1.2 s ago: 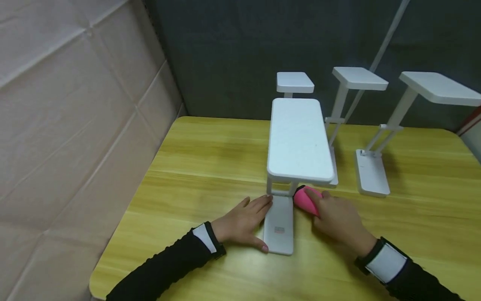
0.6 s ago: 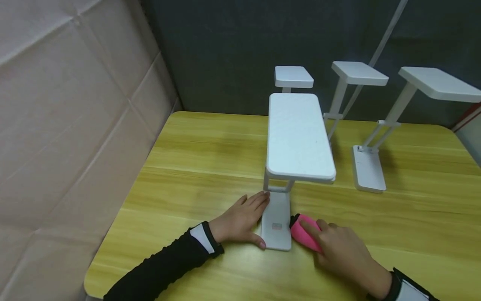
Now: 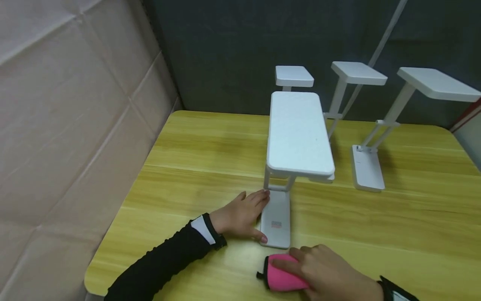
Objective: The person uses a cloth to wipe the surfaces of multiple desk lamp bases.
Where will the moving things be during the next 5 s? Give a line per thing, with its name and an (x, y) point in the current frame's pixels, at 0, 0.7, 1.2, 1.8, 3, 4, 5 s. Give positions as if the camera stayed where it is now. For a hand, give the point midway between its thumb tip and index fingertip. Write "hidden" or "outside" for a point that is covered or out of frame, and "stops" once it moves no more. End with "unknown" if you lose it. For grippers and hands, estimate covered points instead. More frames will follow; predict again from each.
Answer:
pink cloth with black trim: (285, 273) (284, 263) (284, 267) (285, 263) (290, 240) (274, 227) (296, 220)
right hand: (287, 274) (291, 269) (291, 273) (292, 269) (296, 242) (281, 229) (300, 221)

